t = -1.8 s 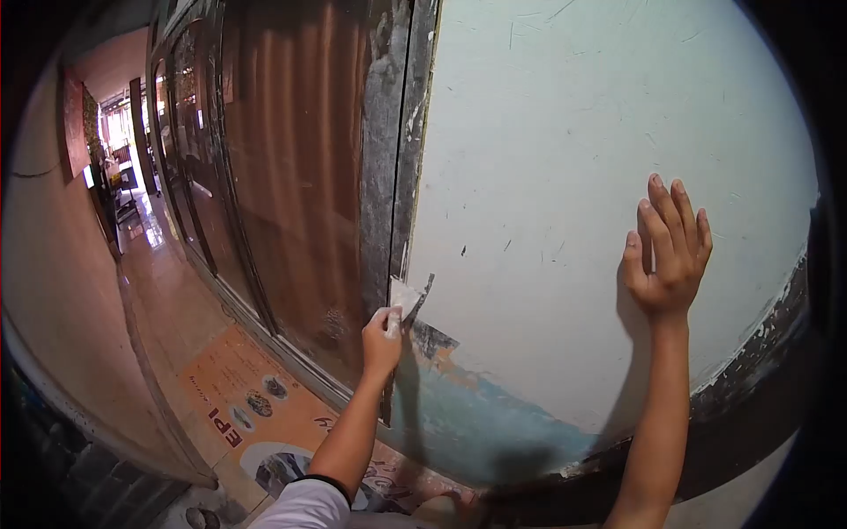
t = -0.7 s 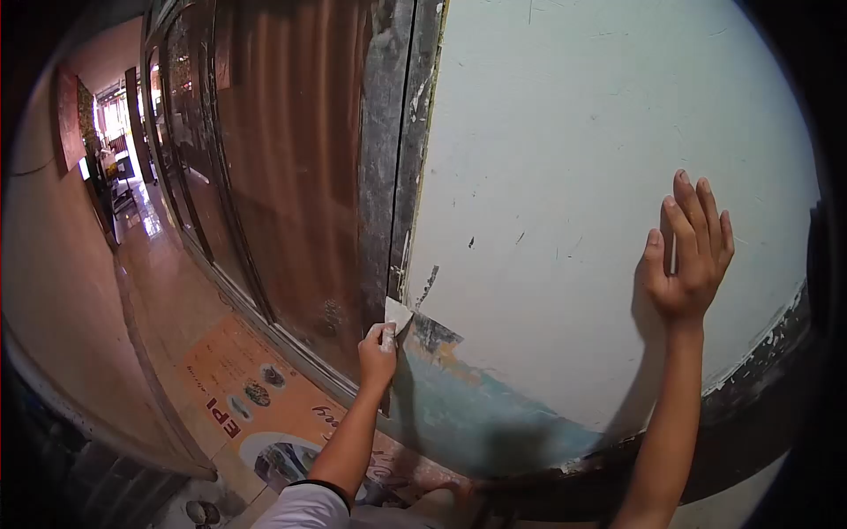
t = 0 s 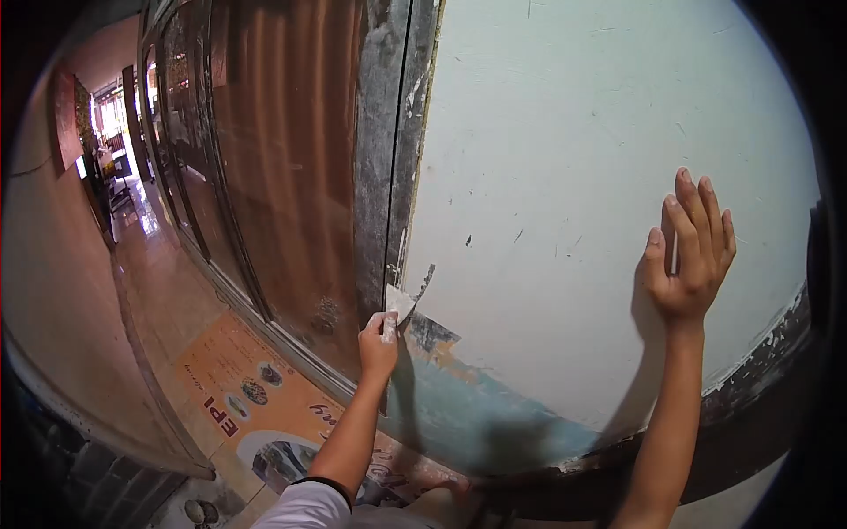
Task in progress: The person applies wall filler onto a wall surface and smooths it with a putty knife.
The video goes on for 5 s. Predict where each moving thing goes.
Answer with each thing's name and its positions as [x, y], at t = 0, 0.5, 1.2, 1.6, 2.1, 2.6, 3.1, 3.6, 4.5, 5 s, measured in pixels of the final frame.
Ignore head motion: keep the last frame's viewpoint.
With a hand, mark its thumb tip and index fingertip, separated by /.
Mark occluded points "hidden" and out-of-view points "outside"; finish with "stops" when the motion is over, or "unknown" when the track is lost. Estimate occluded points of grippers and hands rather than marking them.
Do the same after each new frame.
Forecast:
putty knife: [394, 309] [396, 304] [400, 298] [401, 296] [405, 285] [407, 278] [386, 319] [395, 305] [398, 294] [396, 301]
left hand: [392, 315]/[394, 316] [393, 306]/[395, 308] [395, 303]/[397, 302] [397, 302]/[398, 301] [401, 293]/[403, 296] [402, 285]/[403, 291] [388, 323]/[387, 336] [397, 306]/[394, 320] [401, 299]/[398, 312] [400, 305]/[395, 321]

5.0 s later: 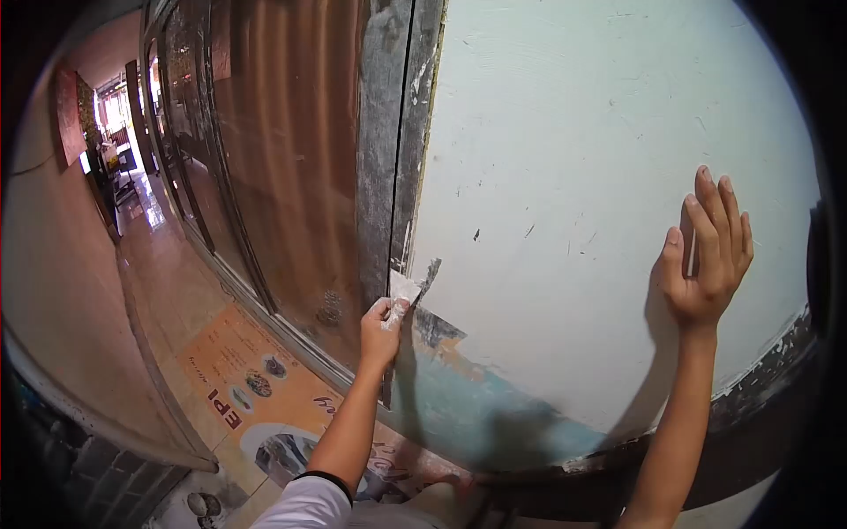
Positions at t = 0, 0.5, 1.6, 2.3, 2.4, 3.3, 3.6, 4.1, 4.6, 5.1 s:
putty knife: [401, 296] [402, 292] [402, 289] [403, 276] [403, 280] [404, 273] [405, 275] [410, 270] [410, 274] [402, 273]
left hand: [404, 300]/[400, 316] [406, 296]/[404, 312] [404, 292]/[404, 311] [405, 279]/[402, 298] [405, 287]/[403, 306] [408, 276]/[405, 294] [407, 280]/[404, 298] [411, 278]/[407, 294] [412, 279]/[410, 296] [405, 277]/[402, 298]

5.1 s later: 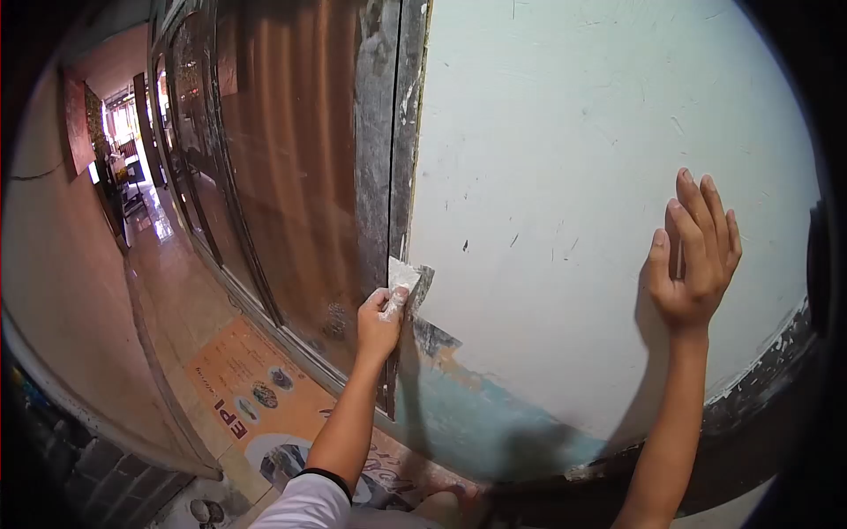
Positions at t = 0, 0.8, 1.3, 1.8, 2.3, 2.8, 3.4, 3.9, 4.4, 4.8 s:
putty knife: [400, 284] [393, 290] [397, 279] [397, 280] [398, 301] [397, 302] [400, 294] stops
left hand: [402, 288]/[400, 308] [397, 290]/[394, 310] [399, 282]/[397, 303] [399, 283]/[398, 304] [398, 307]/[395, 324] [399, 305]/[396, 323] [401, 297]/[398, 316] stops

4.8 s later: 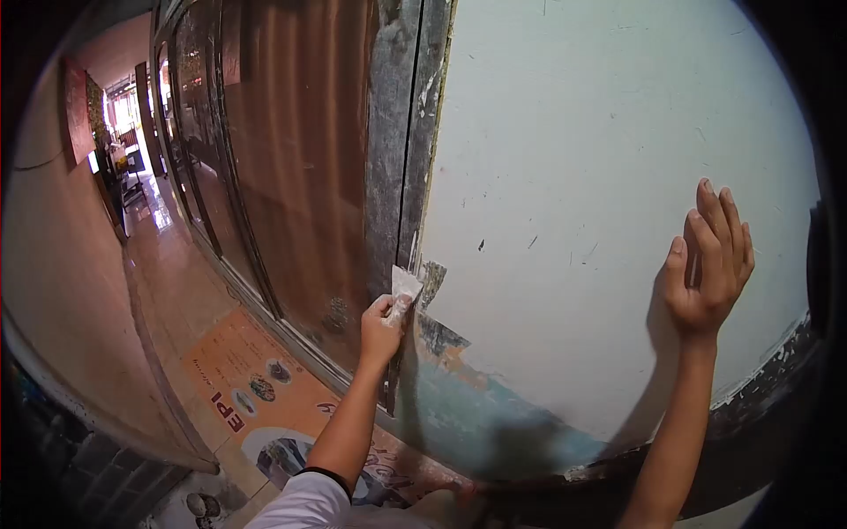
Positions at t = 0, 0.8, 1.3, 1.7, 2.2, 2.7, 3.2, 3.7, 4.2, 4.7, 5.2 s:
putty knife: [404, 292] [403, 291] [400, 313] [401, 319] [404, 317] [402, 317] [402, 321] [402, 316] [403, 308] [400, 304] [402, 298]
left hand: [405, 295]/[404, 312] [407, 295]/[403, 314] [403, 314]/[401, 330] [405, 321]/[402, 335] [404, 320]/[403, 331] [403, 319]/[401, 330] [404, 322]/[402, 335] [404, 319]/[400, 333] [404, 310]/[401, 326] [404, 308]/[400, 325] [404, 302]/[399, 317]

